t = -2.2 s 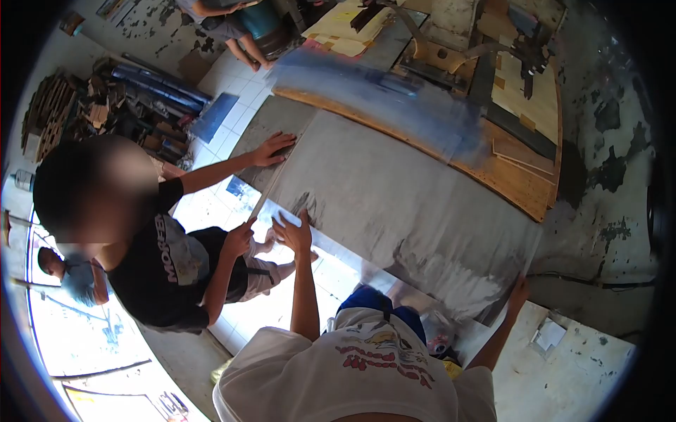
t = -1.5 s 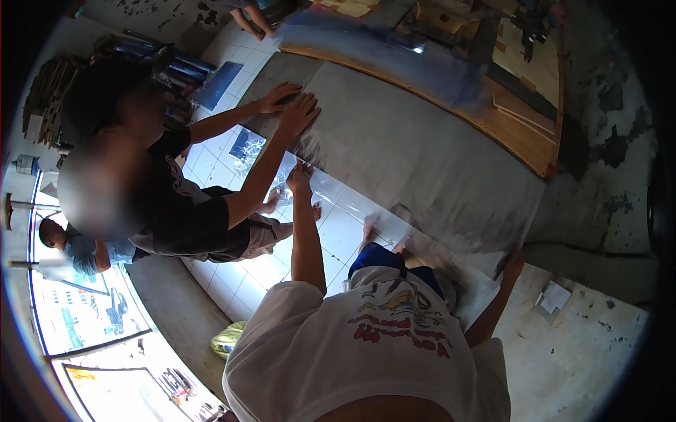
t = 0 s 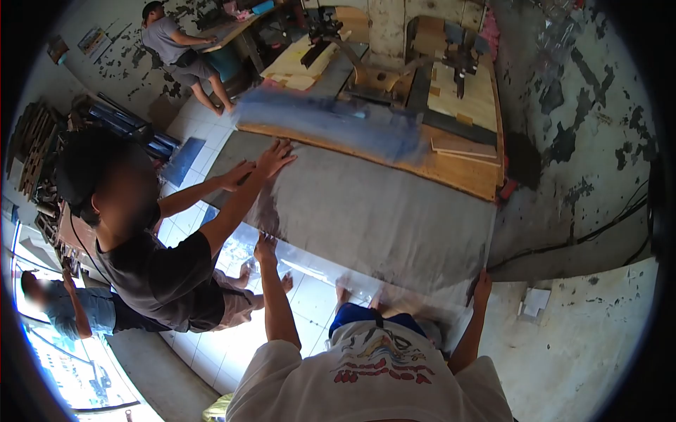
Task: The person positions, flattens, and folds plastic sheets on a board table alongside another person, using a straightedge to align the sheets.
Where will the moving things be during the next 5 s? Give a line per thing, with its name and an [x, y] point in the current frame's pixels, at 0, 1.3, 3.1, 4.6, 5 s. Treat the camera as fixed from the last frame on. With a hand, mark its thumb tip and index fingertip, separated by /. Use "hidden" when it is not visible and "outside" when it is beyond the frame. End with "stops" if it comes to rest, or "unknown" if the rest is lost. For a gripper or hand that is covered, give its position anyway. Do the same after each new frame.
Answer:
clear plastic sheet: [375, 227] [362, 222] [192, 164] [228, 174] [229, 176]
left hand: [258, 232]/[264, 231] [259, 231]/[264, 231] [225, 224]/[236, 219] [222, 208]/[225, 217] [224, 212]/[228, 220]
right hand: [484, 270]/[477, 277] [483, 269]/[481, 270] [176, 91]/[181, 92] [255, 141]/[261, 136] [255, 140]/[261, 136]

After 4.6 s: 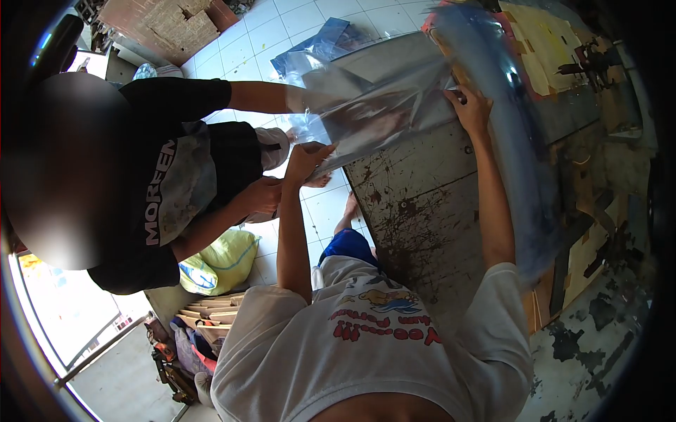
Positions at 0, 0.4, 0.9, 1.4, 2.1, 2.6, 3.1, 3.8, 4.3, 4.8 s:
clear plastic sheet: [375, 100] [373, 101] [374, 102] [371, 103] [369, 105] [378, 113] [380, 143] [432, 250] [434, 248] [444, 288]
left hand: [333, 148]/[328, 153] [331, 146]/[326, 153] [333, 145]/[326, 151] [330, 144]/[325, 151] [330, 145]/[327, 151] [329, 154]/[325, 159] [339, 201]/[336, 204] [398, 345]/[402, 338] [394, 355]/[396, 350] [388, 336]/[390, 335]
right hand: [446, 93]/[456, 92] [446, 90]/[456, 90] [446, 90]/[457, 89] [447, 90]/[458, 91] [448, 89]/[459, 90] [460, 110]/[465, 111] [477, 164]/[481, 164] [512, 315]/[510, 316] [507, 326]/[507, 326] [490, 344]/[497, 346]

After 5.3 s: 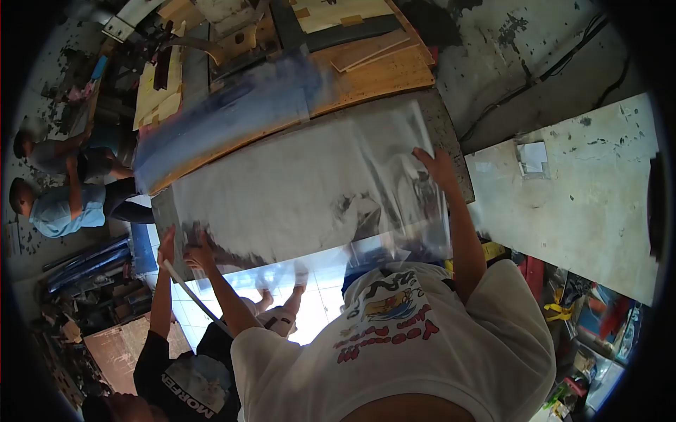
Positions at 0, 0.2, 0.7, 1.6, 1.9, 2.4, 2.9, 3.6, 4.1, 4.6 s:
clear plastic sheet: [312, 195] [324, 182] [343, 178] [340, 184] [346, 186] [362, 167] [355, 171] [340, 185] [355, 172] [364, 169]
left hand: [203, 232]/[186, 248] [208, 227]/[194, 242] [206, 223]/[205, 228] [201, 223]/[192, 225] [379, 183]/[376, 165] [447, 161]/[444, 137] [454, 165]/[441, 139] [307, 161]/[289, 153] [445, 155]/[437, 134] [483, 207]/[481, 194]
right hand: [419, 149]/[427, 152] [439, 126]/[447, 132] [460, 131]/[458, 138] [455, 157]/[467, 156] [455, 155]/[466, 144] [466, 193]/[479, 190] [469, 193]/[477, 194] [466, 178]/[476, 165] [429, 108]/[434, 91] [433, 111]/[435, 94]

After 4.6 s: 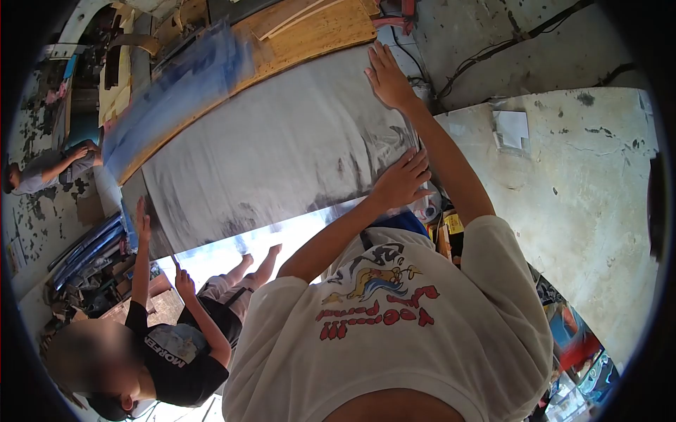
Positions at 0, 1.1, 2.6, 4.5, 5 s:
clear plastic sheet: [280, 148] [262, 170] [228, 196] hidden [148, 224]
left hand: [430, 189]/[429, 172] [435, 194]/[428, 190] [163, 229]/[156, 229] unknown
right hand: [368, 70]/[374, 50] [383, 64]/[382, 56] [393, 146]/[413, 131] unknown

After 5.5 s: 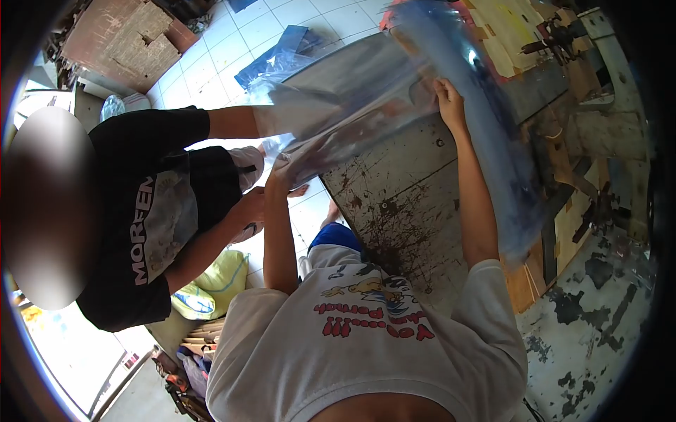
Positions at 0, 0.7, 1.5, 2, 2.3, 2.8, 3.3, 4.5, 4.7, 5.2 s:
clear plastic sheet: [349, 111] [346, 111] [335, 110] [333, 113] [335, 113] [336, 112] [333, 114] [341, 109] [342, 110] [339, 131]
left hand: [293, 144]/[310, 148] [298, 156]/[299, 158] [296, 155]/[296, 153] [294, 154]/[295, 152] [293, 153]/[294, 150] [291, 152]/[299, 157] [293, 155]/[300, 161] [313, 164]/[311, 164] [313, 163]/[311, 165] [315, 196]/[314, 197]
right hand: [433, 83]/[433, 85] [423, 89]/[425, 85] [416, 87]/[423, 85] [413, 82]/[422, 81] [412, 80]/[423, 79] [409, 77]/[420, 79] [409, 78]/[420, 80] [354, 137]/[353, 147] [407, 107]/[401, 116] [443, 136]/[444, 138]

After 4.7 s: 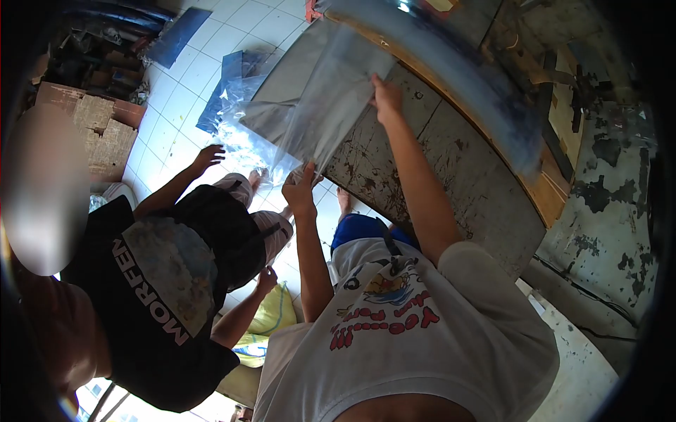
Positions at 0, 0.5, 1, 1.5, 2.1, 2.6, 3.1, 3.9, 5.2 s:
clear plastic sheet: [315, 103] [323, 122] [406, 184] [428, 195] [428, 190] [418, 185] [403, 171] [411, 187] [424, 173]
left hand: [311, 164]/[310, 167] [328, 193]/[327, 195] [441, 275]/[435, 269] [390, 234]/[385, 225] [322, 188]/[323, 184] [281, 157]/[273, 151] [264, 177]/[291, 172] [273, 164]/[289, 151] [250, 162]/[291, 136]
right hand: [373, 75]/[371, 85] [419, 84]/[420, 87] [522, 183]/[516, 186] [532, 219]/[532, 218] [529, 216]/[529, 217] [529, 217]/[529, 216] [529, 215]/[529, 215] [530, 215]/[530, 218] [529, 218]/[532, 220]

